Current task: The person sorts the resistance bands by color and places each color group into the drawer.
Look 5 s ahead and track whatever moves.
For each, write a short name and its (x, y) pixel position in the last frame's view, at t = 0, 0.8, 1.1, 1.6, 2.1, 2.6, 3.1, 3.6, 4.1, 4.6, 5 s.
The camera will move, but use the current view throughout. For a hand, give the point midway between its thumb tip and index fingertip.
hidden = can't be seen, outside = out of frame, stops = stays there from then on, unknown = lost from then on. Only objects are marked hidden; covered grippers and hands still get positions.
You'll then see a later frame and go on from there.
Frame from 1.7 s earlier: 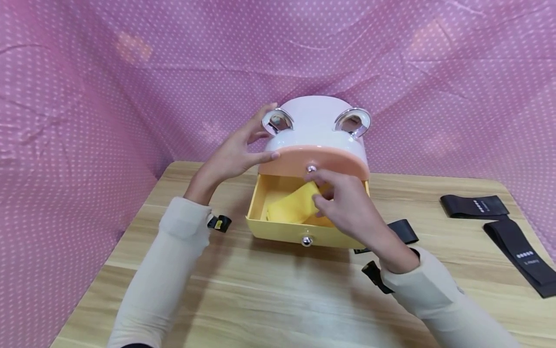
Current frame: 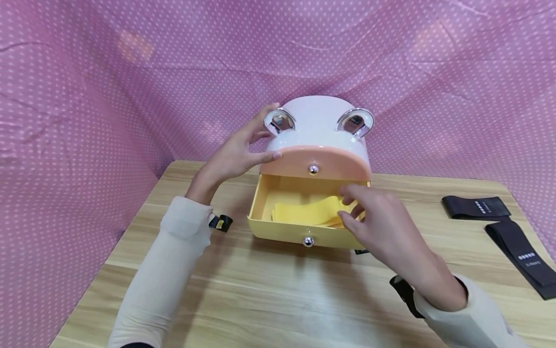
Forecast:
yellow drawer with silver knob: (308, 227) (308, 227) (309, 227) (311, 226) (312, 202) (312, 188) stops
right hand: (334, 206) (308, 246) (301, 247) (301, 241) (302, 214) (304, 196) (303, 195) (304, 207) (303, 217) stops

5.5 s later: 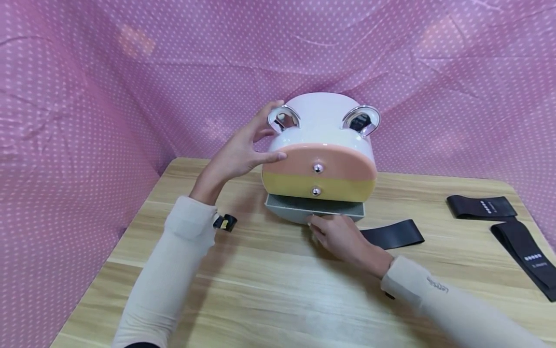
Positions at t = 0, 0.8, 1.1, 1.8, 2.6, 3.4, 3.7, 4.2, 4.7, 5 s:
gray-green drawer with silver knob: (313, 210) (313, 229) (314, 230) (311, 249) stops
black resistance band: (393, 235) (393, 235) (393, 235) (393, 235) (393, 235) (392, 239) (392, 238) (396, 237) (410, 217) (392, 217)
right hand: (303, 224) (301, 260) (303, 261) (392, 220) (408, 219) (401, 225) (401, 224) (406, 217) (417, 195) (405, 193)

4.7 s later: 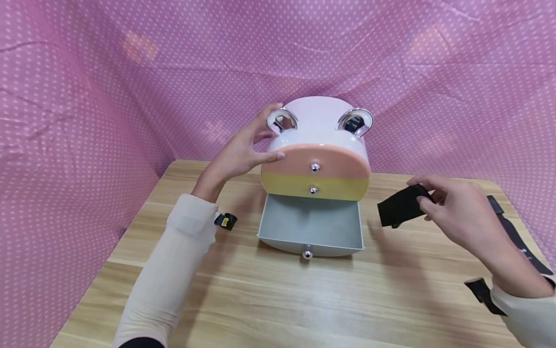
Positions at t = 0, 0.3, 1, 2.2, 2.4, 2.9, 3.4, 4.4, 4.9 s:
black resistance band: (402, 205) (385, 203) (282, 201) (302, 223) (305, 224) (309, 223) stops
black resistance band: (495, 205) (495, 205) (495, 205) (495, 205) (495, 205) (495, 205) (495, 205) (454, 200) (449, 200)
right hand: (409, 191) (397, 188) (282, 188) (310, 213) (317, 216) (333, 215) (369, 205) (434, 196) (435, 200)

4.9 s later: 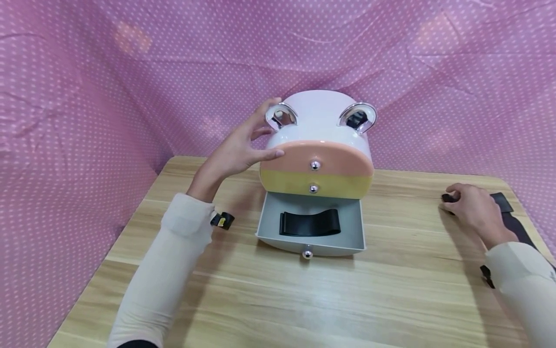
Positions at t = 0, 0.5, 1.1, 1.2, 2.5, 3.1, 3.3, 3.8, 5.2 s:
black resistance band: (455, 199) (453, 197) (444, 199) (440, 199) (334, 209) (295, 208) (283, 208) (299, 214) (311, 224)
right hand: (440, 197) (441, 195) (438, 188) (439, 185) (340, 192) (290, 194) (289, 194) (311, 203) (360, 206)

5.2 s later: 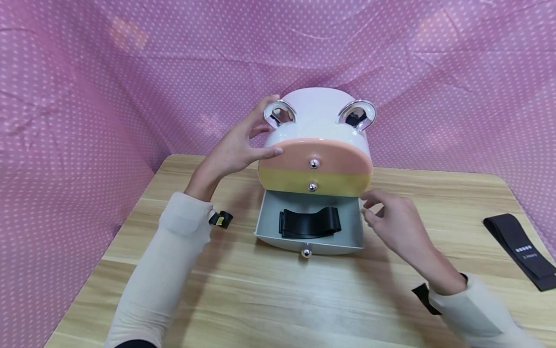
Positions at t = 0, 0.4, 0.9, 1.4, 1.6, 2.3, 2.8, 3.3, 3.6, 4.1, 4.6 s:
black resistance band: (521, 249) (521, 249) (521, 249) (521, 249) (521, 249) (521, 252) (517, 253) (492, 232) (469, 218) (438, 204) (406, 202)
right hand: (359, 204) (398, 202) (449, 204) (486, 208) (492, 210) (491, 218) (489, 217) (471, 204) (464, 196) (447, 183) (413, 184)

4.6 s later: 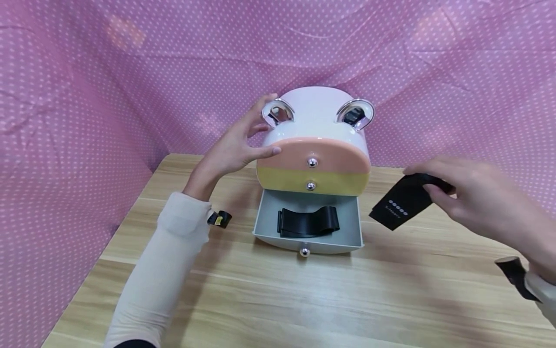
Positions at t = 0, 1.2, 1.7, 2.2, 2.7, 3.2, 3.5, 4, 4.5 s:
black resistance band: (405, 199) (281, 205) (291, 213) (297, 219) (301, 221) stops
right hand: (412, 182) (285, 189) (299, 201) (308, 209) (319, 213) (316, 229) (308, 244) (296, 259) (294, 256)

